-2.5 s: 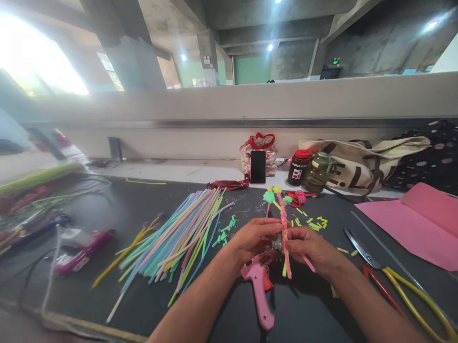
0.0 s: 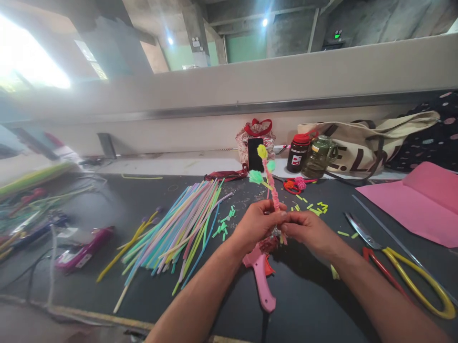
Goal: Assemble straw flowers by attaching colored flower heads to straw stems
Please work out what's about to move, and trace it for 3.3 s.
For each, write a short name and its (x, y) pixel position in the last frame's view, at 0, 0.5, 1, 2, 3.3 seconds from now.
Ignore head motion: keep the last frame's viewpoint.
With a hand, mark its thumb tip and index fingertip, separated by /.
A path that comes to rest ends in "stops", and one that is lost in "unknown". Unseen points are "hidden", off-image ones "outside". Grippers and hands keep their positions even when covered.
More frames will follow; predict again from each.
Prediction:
pink-stemmed straw flower sprig with green and yellow heads: (275, 197) (275, 196) (267, 197) (263, 204) (260, 206)
left hand: (285, 215)/(285, 216) (284, 220)/(276, 224) (285, 212)/(282, 211) (279, 216)/(277, 215) (274, 226)/(273, 226)

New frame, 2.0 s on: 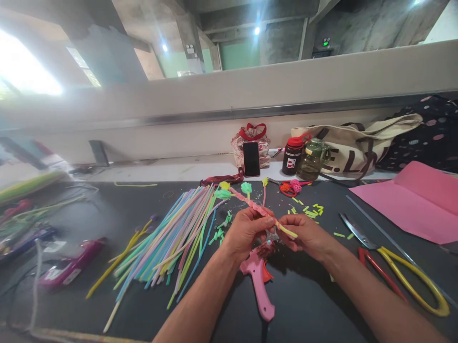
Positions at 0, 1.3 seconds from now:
left hand: (276, 220)/(273, 219) (271, 230)/(270, 231)

